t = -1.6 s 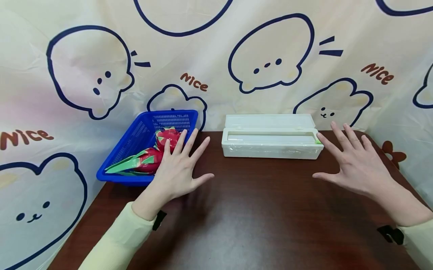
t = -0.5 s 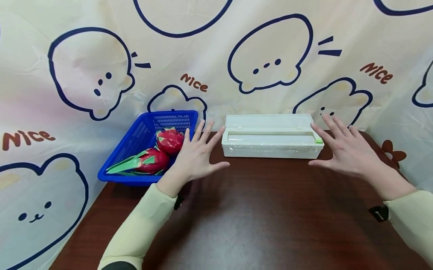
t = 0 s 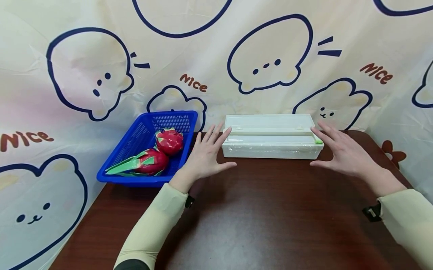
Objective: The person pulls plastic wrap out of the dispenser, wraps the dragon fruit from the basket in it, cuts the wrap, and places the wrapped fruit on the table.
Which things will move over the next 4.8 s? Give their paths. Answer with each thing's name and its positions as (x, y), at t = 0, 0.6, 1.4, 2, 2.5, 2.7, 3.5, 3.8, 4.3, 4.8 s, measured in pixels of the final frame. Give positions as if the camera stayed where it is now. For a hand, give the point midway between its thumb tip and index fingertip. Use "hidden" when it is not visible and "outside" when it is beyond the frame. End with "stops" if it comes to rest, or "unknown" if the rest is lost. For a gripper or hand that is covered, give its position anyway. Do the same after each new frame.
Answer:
clear plastic wrap sheet: (272, 148) (272, 148) (272, 147) (271, 146) (272, 144) (272, 144) (272, 139) (272, 136) (272, 133) (272, 129)
left hand: (229, 146) (228, 146) (230, 144) (231, 148) (232, 145) (231, 145) (230, 136) (230, 131) (229, 127) (228, 119)
right hand: (307, 147) (306, 149) (305, 152) (306, 150) (307, 145) (307, 144) (308, 136) (307, 131) (307, 124) (309, 117)

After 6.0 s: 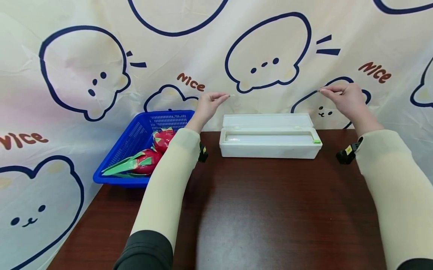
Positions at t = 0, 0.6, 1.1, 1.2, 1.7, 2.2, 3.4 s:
clear plastic wrap sheet: (272, 116) (273, 110) (273, 106) (273, 105) (274, 101) (275, 95) (277, 85)
left hand: (224, 96) (223, 84) (222, 76) (222, 75) (222, 67) (221, 57) (217, 37)
right hand: (316, 90) (321, 76) (325, 66) (326, 65) (329, 57) (335, 48) (349, 24)

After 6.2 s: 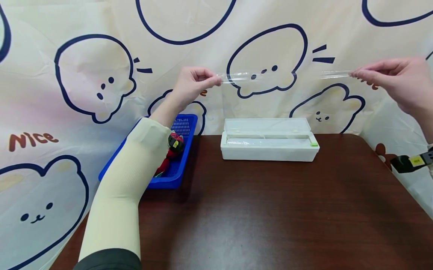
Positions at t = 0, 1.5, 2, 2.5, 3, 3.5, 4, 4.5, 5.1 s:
clear plastic wrap sheet: (278, 100) (276, 154) (272, 166) (270, 176) (270, 185) (271, 189) (271, 191) stops
left hand: (216, 80) (216, 143) (217, 164) (219, 185) (221, 207) (221, 217) (221, 220) (223, 219) (223, 228)
right hand: (350, 74) (335, 150) (326, 170) (319, 190) (321, 211) (321, 218) (324, 218) (322, 223) (320, 227)

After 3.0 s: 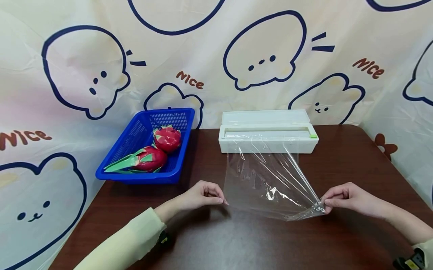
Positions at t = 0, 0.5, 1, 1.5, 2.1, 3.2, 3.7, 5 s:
clear plastic wrap sheet: (269, 179) (269, 183) (270, 185) (270, 185) (270, 187) (271, 187) (271, 186) (273, 192)
left hand: (219, 202) (220, 211) (219, 214) (221, 214) (221, 223) (223, 223) (222, 224) (230, 191)
right hand: (320, 204) (320, 211) (323, 211) (321, 215) (319, 219) (326, 227) (328, 224) (305, 174)

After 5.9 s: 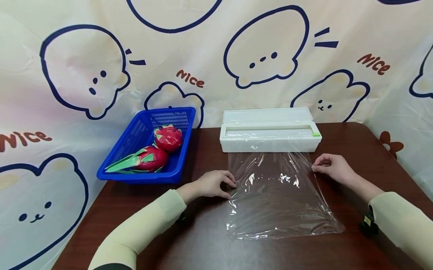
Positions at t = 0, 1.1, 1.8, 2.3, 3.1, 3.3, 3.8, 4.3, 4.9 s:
left hand: (229, 193) (224, 196) (218, 188) (187, 161) (153, 144) (149, 142) (148, 148) (150, 154) (150, 156)
right hand: (309, 167) (313, 176) (301, 178) (303, 187) stops

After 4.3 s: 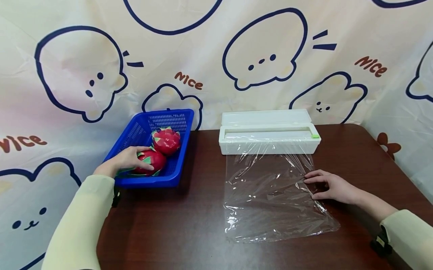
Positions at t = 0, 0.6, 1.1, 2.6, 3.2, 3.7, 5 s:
dragon fruit with long green leaves: (145, 162) (145, 162) (146, 160) (201, 134) (234, 147) (255, 157) (277, 176)
left hand: (148, 157) (148, 159) (148, 157) (203, 132) (237, 146) (257, 158) (278, 174)

